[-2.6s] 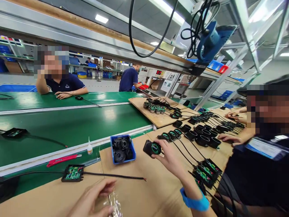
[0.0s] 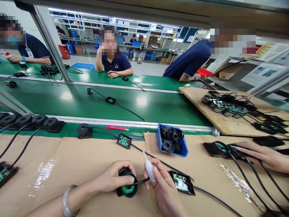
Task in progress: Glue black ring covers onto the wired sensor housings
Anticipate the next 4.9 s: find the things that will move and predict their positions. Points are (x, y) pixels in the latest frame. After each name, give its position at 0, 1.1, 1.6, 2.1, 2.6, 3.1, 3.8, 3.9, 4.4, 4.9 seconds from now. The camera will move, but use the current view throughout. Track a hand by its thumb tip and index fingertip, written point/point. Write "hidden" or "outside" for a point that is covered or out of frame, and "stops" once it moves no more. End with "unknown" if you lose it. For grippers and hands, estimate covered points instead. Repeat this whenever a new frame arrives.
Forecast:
black wired sensor housing with circuit box: (127, 183) (129, 175) (129, 179) (130, 179) (130, 180) (130, 180) (130, 181) (130, 181) (130, 181) (140, 189)
small white glue bottle: (150, 170) (178, 183) (175, 188) (166, 194) (160, 190) (159, 189) (158, 194) (159, 194) (160, 191) (176, 198)
left hand: (139, 184)/(134, 178) (133, 195)/(135, 170) (130, 198)/(137, 174) (131, 199)/(138, 174) (130, 197)/(137, 175) (131, 196)/(138, 174) (130, 196)/(138, 175) (130, 196)/(138, 175) (130, 195)/(138, 174) outside/(143, 179)
right hand: (153, 166)/(147, 163) (180, 181)/(176, 172) (171, 185)/(168, 180) (159, 194)/(158, 187) (153, 190)/(152, 184) (152, 189)/(151, 183) (151, 194)/(150, 189) (151, 194)/(150, 189) (154, 191)/(152, 188) (170, 198)/(169, 186)

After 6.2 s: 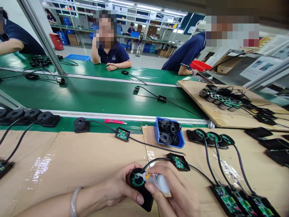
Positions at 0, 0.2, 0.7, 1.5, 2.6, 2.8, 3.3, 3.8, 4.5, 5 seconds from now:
black wired sensor housing with circuit box: (140, 184) (140, 184) (140, 184) (136, 177) (129, 164) (130, 164) (134, 164) stops
small white glue bottle: (157, 181) (157, 181) (156, 179) (193, 164) (136, 120) stops
black ring cover: hidden hidden hidden hidden hidden hidden (142, 154) (132, 158) (131, 161) (133, 163)
left hand: (145, 213)/(142, 176) (145, 213)/(142, 176) (146, 212)/(143, 176) (145, 200)/(140, 169) (135, 175)/(133, 157) (136, 174)/(133, 154) (134, 161)/(141, 142) (134, 171)/(134, 153) (128, 168)/(131, 160) (130, 168)/(136, 164)
right hand: (151, 181)/(148, 175) (151, 182)/(149, 175) (150, 179)/(148, 172) (181, 160)/(182, 155) (151, 123)/(150, 116) (172, 128)/(174, 124) (148, 154)/(141, 144) (140, 152)/(131, 145) (145, 160)/(143, 162) (147, 162)/(144, 164)

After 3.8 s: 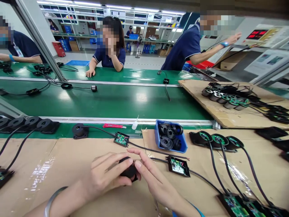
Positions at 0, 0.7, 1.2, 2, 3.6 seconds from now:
black ring cover: (128, 167) (128, 169) (131, 171) stops
left hand: (130, 182)/(131, 162) (125, 177)/(129, 168) (128, 177)/(134, 173) (128, 175)/(135, 172) (139, 166)/(131, 161)
right hand: (136, 160)/(129, 152) (144, 168)/(142, 170) (147, 169)/(143, 172) (147, 169)/(144, 173) (140, 186)/(135, 188)

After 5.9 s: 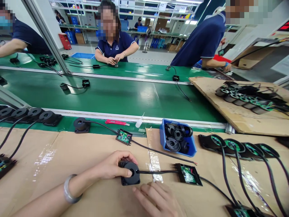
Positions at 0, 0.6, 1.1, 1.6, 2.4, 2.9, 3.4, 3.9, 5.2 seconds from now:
right hand: (144, 193)/(133, 188) (143, 192)/(131, 186) (142, 191)/(131, 187) (142, 190)/(131, 187) (139, 188)/(138, 191) (129, 178)/(135, 163) (127, 178)/(131, 165) (128, 179)/(129, 172) (127, 177)/(130, 170)

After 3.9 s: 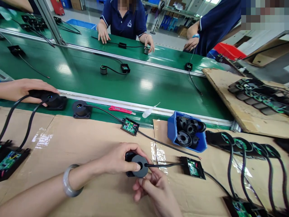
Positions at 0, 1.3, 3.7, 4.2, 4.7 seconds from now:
left hand: (143, 171)/(145, 162) (142, 169)/(145, 161) (140, 178)/(151, 168) (139, 181)/(140, 149) (130, 172)/(138, 153)
right hand: (138, 174)/(135, 164) (137, 173)/(136, 161) (193, 180)/(195, 167) (151, 181)/(146, 155) (141, 175)/(141, 156)

